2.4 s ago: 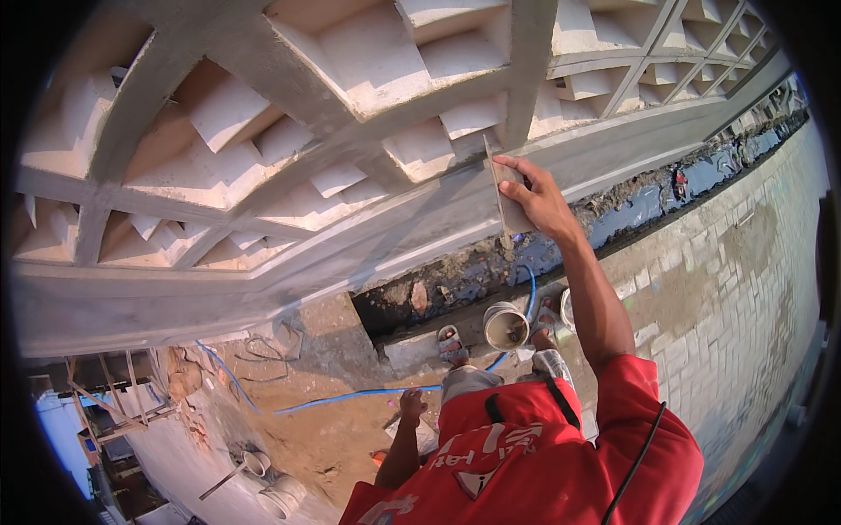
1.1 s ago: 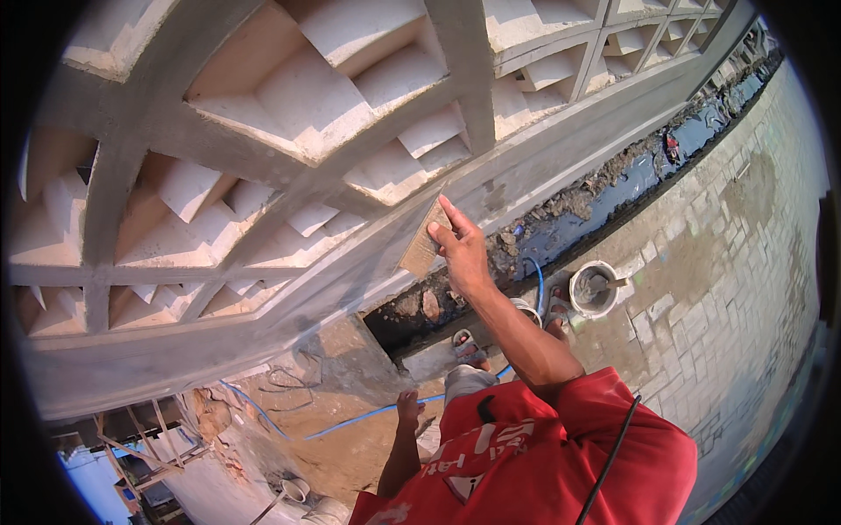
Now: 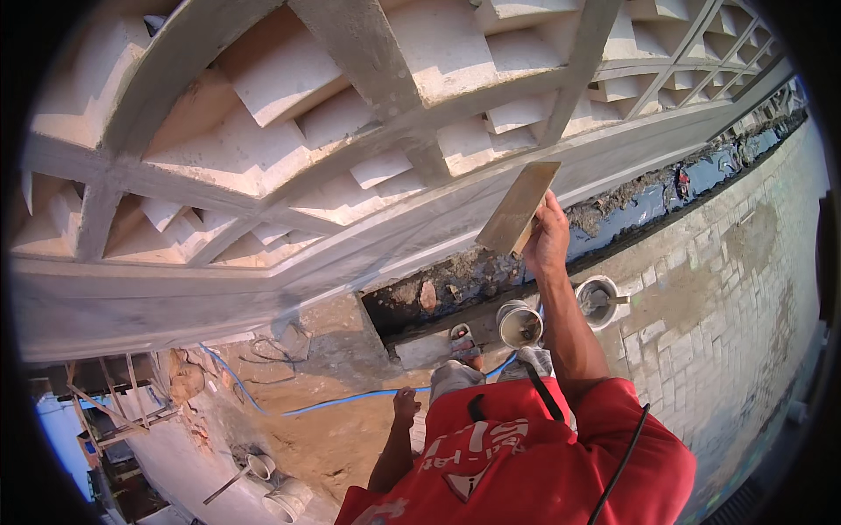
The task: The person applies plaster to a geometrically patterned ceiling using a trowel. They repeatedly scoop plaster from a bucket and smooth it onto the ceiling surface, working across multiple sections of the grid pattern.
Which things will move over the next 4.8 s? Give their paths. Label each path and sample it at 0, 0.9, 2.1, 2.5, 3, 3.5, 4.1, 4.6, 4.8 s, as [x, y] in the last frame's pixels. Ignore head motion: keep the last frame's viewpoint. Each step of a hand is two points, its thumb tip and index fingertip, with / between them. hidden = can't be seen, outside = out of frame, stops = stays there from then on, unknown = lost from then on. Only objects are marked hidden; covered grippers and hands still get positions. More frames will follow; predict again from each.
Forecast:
rectangular plastering trowel with wooden handle: [519, 209] [373, 237] [448, 232] [419, 221] [331, 316] [544, 307] [519, 301] [531, 297] [554, 284]
left hand: [414, 391]/[412, 388] [394, 395]/[392, 392] [380, 385]/[380, 382] [377, 385]/[376, 381] [381, 385]/[381, 382] [410, 347]/[406, 345] [419, 361]/[414, 358] [423, 367]/[419, 363] [423, 357]/[422, 356]
right hand: [535, 205]/[531, 182] [384, 226]/[397, 206] [466, 230]/[469, 205] [435, 210]/[446, 188] [337, 304]/[336, 282] [556, 301]/[547, 288] [531, 303]/[518, 295] [547, 296]/[530, 289] [570, 281]/[553, 277]

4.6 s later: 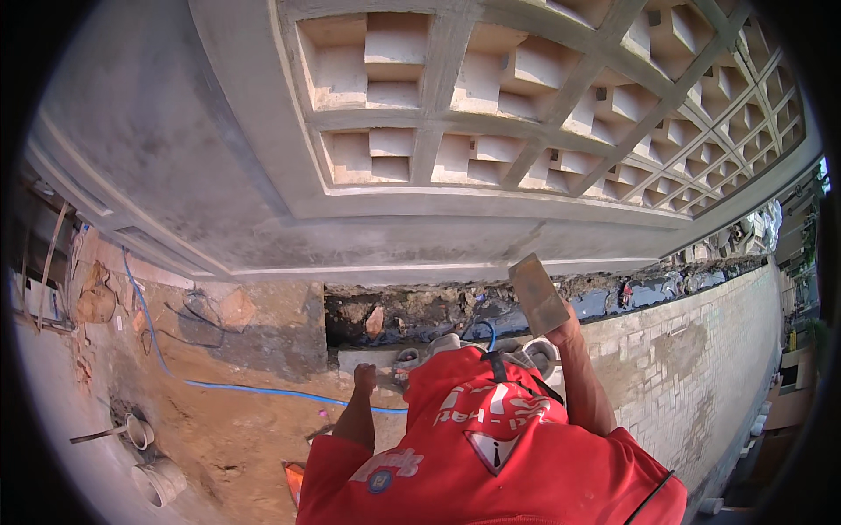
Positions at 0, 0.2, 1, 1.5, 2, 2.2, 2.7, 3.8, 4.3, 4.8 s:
rectangular plastering trowel with wooden handle: [539, 295] [551, 296] [554, 281] [553, 275] [560, 285] [557, 290] [562, 293] [549, 277] [557, 287] [582, 264]
left hand: [378, 370]/[375, 366] [383, 360]/[381, 360] [414, 349]/[409, 349] [419, 353]/[411, 352] [425, 367]/[416, 370] [425, 376]/[413, 372] [430, 370]/[420, 372] [423, 364]/[417, 364] [414, 389]/[411, 387] [402, 362]/[397, 361]
right hand: [552, 296]/[540, 289] [564, 296]/[551, 291] [563, 282]/[555, 276] [564, 276]/[556, 271] [570, 285]/[561, 280] [568, 290]/[559, 285] [572, 292]/[563, 286] [560, 275]/[548, 271] [568, 289]/[559, 280] [592, 269]/[584, 256]

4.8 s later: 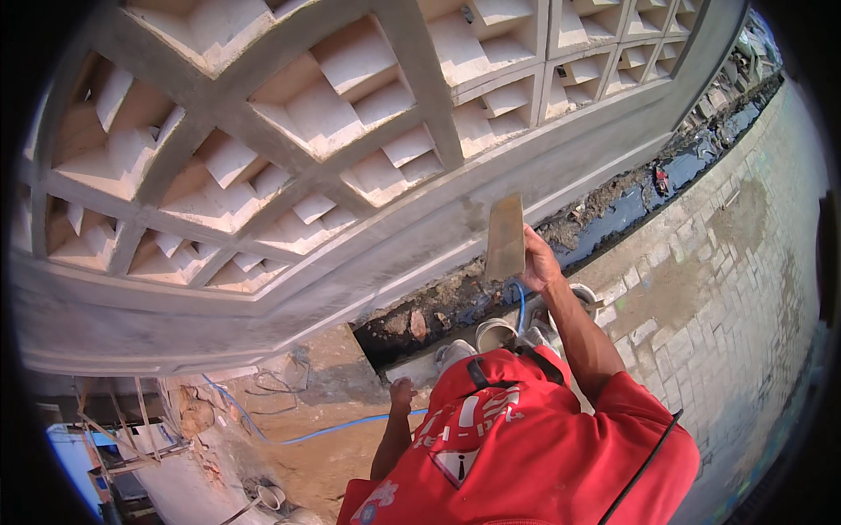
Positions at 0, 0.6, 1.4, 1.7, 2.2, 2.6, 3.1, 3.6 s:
rectangular plastering trowel with wooden handle: [506, 238] [476, 208] [450, 195] [442, 179] [434, 174] [429, 181] [422, 167] [492, 282]
left hand: [408, 379]/[408, 377] [412, 404]/[414, 401] [415, 414]/[414, 409] [412, 419]/[408, 413] [404, 418]/[404, 415] [398, 408]/[398, 406] [401, 415]/[402, 410] [406, 401]/[407, 400]
right hand: [519, 240]/[510, 223] [490, 207]/[484, 185] [455, 206]/[461, 174] [448, 184]/[461, 155] [440, 173]/[458, 156] [435, 182]/[455, 161] [427, 170]/[449, 146] [503, 277]/[495, 263]

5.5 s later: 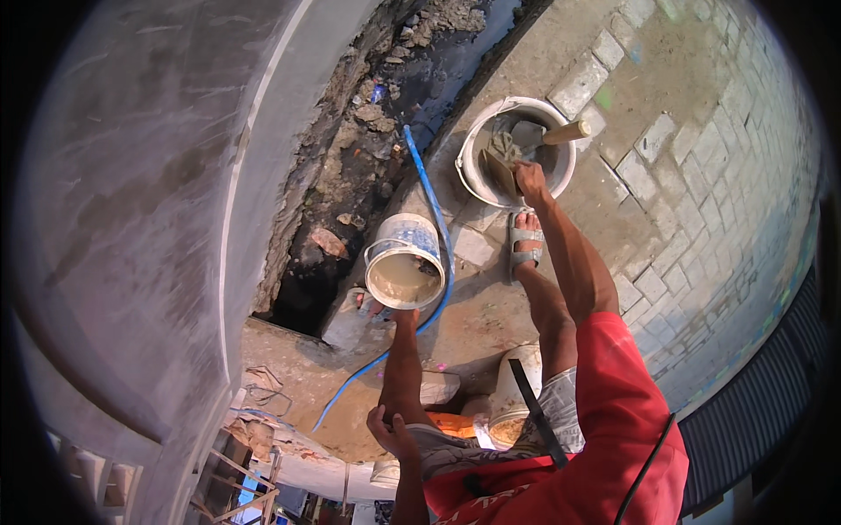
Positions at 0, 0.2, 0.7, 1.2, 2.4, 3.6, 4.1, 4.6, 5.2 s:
rectangular plastering trowel with wooden handle: [501, 175] [491, 174] [525, 173] [299, 294] hidden hidden hidden hidden hidden
left hand: [398, 420]/[383, 410] [397, 421]/[382, 412] [401, 411]/[385, 403] [370, 381]/[363, 370] [310, 446]/[308, 438] [301, 441]/[302, 434] stops
right hand: [512, 169]/[506, 168] [506, 164]/[499, 163] [551, 174]/[531, 170] [313, 301]/[275, 272] unknown

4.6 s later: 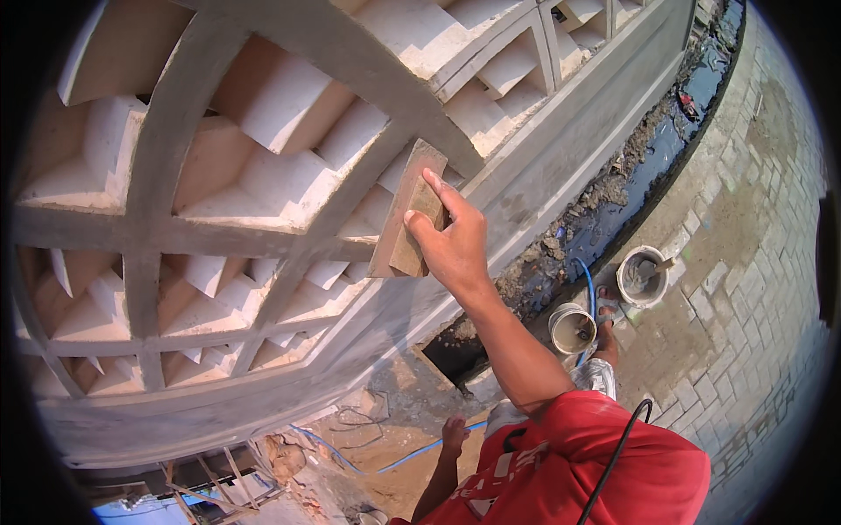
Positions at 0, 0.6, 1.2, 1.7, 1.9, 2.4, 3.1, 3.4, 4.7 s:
rectangular plastering trowel with wooden handle: [410, 214] [468, 202] [429, 221] [494, 249] [525, 236] [491, 137] [469, 126] [511, 140] [489, 153]
left hand: [462, 418]/[462, 417] [465, 415]/[464, 412] [465, 416]/[464, 415] [475, 416]/[475, 413] [487, 415]/[488, 413] [537, 366]/[528, 364] [534, 353]/[525, 354] [531, 352]/[522, 353] [521, 342]/[515, 343]
right hand: [420, 205]/[436, 167] [476, 200]/[486, 168] [441, 219]/[453, 185] [504, 244]/[488, 209] [536, 235]/[519, 191] [531, 141]/[477, 156] [519, 130]/[456, 143] [538, 143]/[485, 135] [501, 160]/[470, 127]

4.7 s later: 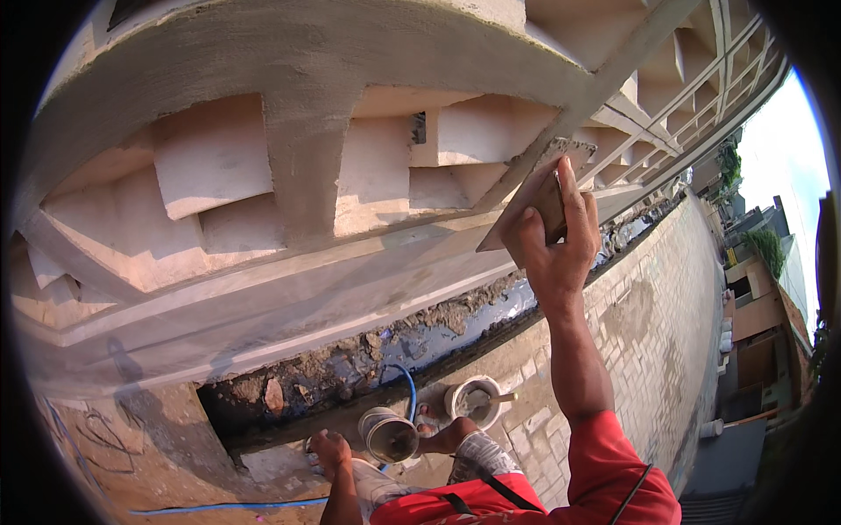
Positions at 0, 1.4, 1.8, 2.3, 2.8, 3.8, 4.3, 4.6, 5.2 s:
rectangular plastering trowel with wooden handle: [540, 202] [526, 186] [530, 233] [473, 225] [479, 298] [594, 226] [604, 122] [575, 230] [584, 289]
left hand: [333, 435]/[324, 433] [305, 468]/[297, 466] [299, 492]/[294, 489] [280, 520]/[273, 517] [267, 521]/[260, 511] [285, 503]/[275, 495] [287, 505]/[281, 501] [295, 502]/[288, 498] [304, 512]/[299, 510]
right hand: [536, 218]/[559, 163] [514, 218]/[544, 160] [529, 243]/[558, 194] [483, 229]/[517, 179] [504, 291]/[493, 247] [597, 225]/[586, 204] [617, 152]/[599, 126] [587, 222]/[568, 205] [594, 276]/[580, 263]

